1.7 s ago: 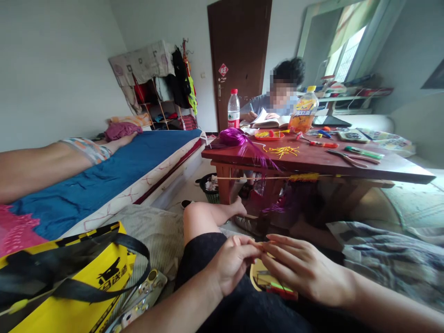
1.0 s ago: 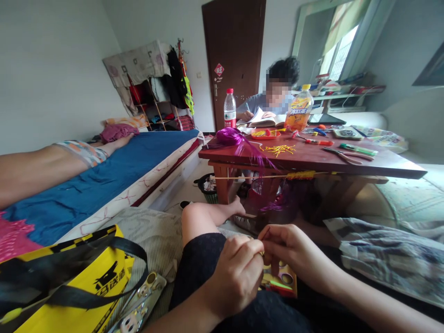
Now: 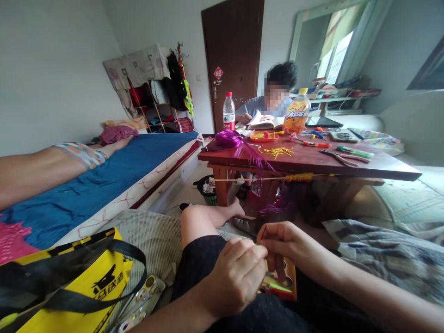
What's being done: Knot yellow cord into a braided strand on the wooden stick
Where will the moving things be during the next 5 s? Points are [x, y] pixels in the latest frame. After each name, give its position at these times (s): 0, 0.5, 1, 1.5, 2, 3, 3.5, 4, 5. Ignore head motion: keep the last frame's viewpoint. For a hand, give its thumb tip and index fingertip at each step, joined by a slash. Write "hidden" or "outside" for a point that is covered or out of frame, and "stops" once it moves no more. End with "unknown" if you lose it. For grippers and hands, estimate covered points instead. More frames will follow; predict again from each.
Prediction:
left hand: [262, 267]/[270, 268] [268, 257]/[265, 263] [262, 266]/[268, 266] [265, 255]/[261, 262] [259, 265]/[269, 268] [263, 273]/[270, 276] [271, 265]/[268, 270] [264, 267]/[269, 275] [262, 272]/[268, 277]
right hand: [253, 239]/[260, 251] [273, 265]/[260, 267] [258, 236]/[266, 251] [274, 266]/[256, 265] [257, 240]/[262, 253] [256, 241]/[262, 254] [273, 269]/[261, 272] [261, 245]/[261, 252] [260, 250]/[261, 255]

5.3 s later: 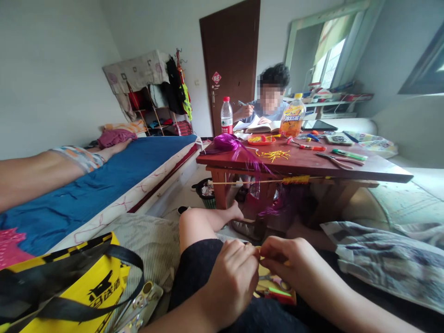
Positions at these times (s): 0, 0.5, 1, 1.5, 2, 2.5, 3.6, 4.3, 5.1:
short yellow cord: [258, 253] [255, 255] [260, 280] [259, 277] [258, 270] [259, 270] [258, 273] [258, 273] [258, 276]
left hand: [257, 262]/[262, 270] [253, 260]/[260, 265] [256, 275]/[261, 282] [256, 275]/[259, 283] [255, 269]/[258, 274] [254, 270]/[259, 277] [254, 270]/[260, 276] [255, 272]/[260, 277] [253, 276]/[259, 282]
right hand: [262, 261]/[262, 264] [259, 260]/[260, 272] [260, 276]/[267, 288] [258, 278]/[266, 288] [260, 272]/[260, 283] [258, 271]/[263, 288] [260, 272]/[260, 285] [259, 272]/[261, 286] [260, 276]/[260, 289]

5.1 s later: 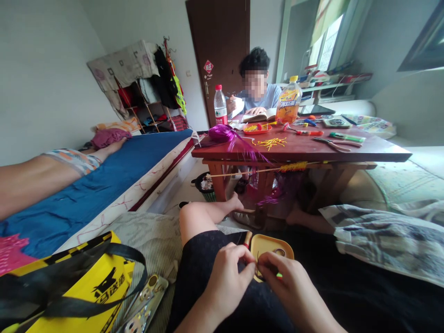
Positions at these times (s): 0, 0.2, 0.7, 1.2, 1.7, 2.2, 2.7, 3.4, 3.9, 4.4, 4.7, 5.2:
short yellow cord: [256, 264] [257, 265] [260, 258] [259, 259] [256, 260] [256, 260] [255, 264] [256, 265] [262, 272] [257, 267] [258, 261] [258, 265]
left hand: [252, 264]/[257, 269] [251, 264]/[258, 269] [256, 256]/[258, 260] [260, 260]/[259, 263] [257, 258]/[254, 260] [259, 257]/[254, 257] [254, 258]/[256, 271] [249, 259]/[255, 272] [259, 275]/[264, 280] [270, 279]/[267, 295] [266, 278]/[266, 287] [257, 258]/[257, 280]
right hand: [259, 263]/[259, 275] [260, 264]/[260, 276] [260, 260]/[258, 271] [266, 257]/[260, 259] [268, 260]/[257, 262] [263, 264]/[254, 267] [258, 265]/[257, 275] [255, 263]/[264, 279] [260, 257]/[260, 269] [259, 264]/[259, 273] [260, 262]/[258, 268] [270, 273]/[259, 272]

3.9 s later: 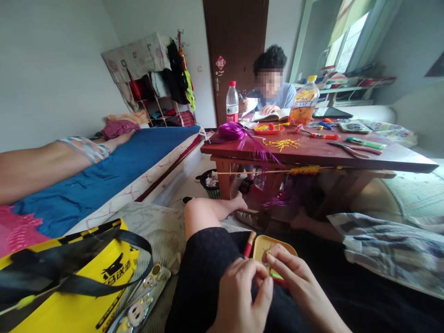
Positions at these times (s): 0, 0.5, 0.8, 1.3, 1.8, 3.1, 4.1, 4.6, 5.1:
short yellow cord: [268, 270] [264, 266] [264, 259] [265, 263] [268, 271] [273, 277] [267, 271] stops
left hand: [265, 273]/[270, 278] [277, 278]/[272, 293] [273, 277]/[271, 286] [264, 257]/[263, 278] [266, 260]/[263, 281] [271, 280]/[273, 298] [271, 264]/[265, 283] [267, 264]/[264, 285] [267, 264]/[262, 282]
right hand: [267, 256]/[265, 268] [267, 263]/[266, 271] [267, 261]/[264, 266] [278, 272]/[265, 270] [269, 278]/[266, 279] [268, 283]/[275, 296] [272, 275]/[270, 284] [266, 280]/[267, 283] [266, 279]/[269, 286]

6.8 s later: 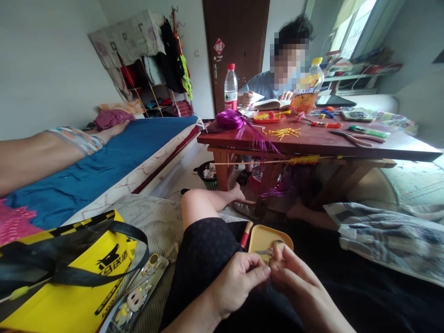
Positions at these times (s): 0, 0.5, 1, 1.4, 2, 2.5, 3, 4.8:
short yellow cord: [268, 266] [249, 240] [257, 247] [268, 254] [262, 265] [255, 254] [259, 252] hidden
green-handled needle tool: hidden hidden hidden [294, 259] [288, 275] [267, 265] [267, 263] hidden
left hand: [276, 267]/[265, 283] [250, 234]/[244, 251] [254, 241]/[249, 258] [267, 251]/[268, 270] [261, 264]/[263, 272] [251, 253]/[254, 264] [255, 261]/[261, 270] [307, 315]/[298, 311]
right hand: [272, 266]/[274, 265] [274, 254]/[275, 259] [280, 254]/[277, 251] [273, 255]/[268, 262] [279, 262]/[270, 255] [279, 279]/[264, 266] [276, 276]/[264, 265] [303, 251]/[298, 271]

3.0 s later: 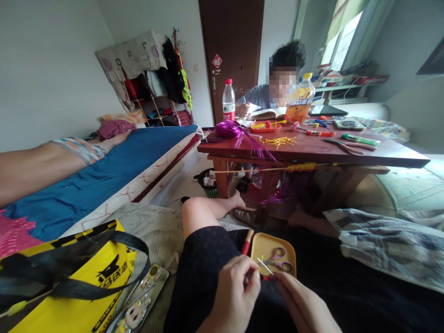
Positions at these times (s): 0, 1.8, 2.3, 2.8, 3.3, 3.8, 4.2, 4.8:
red thread spool: [247, 243] hidden hidden hidden hidden outside stops
left hand: [257, 270]/[263, 280] [309, 325]/[301, 321] outside [289, 298]/[282, 310] outside outside [289, 293]/[278, 309] outside
right hand: [279, 286]/[267, 274] [303, 258]/[299, 279] [290, 279]/[291, 288] unknown

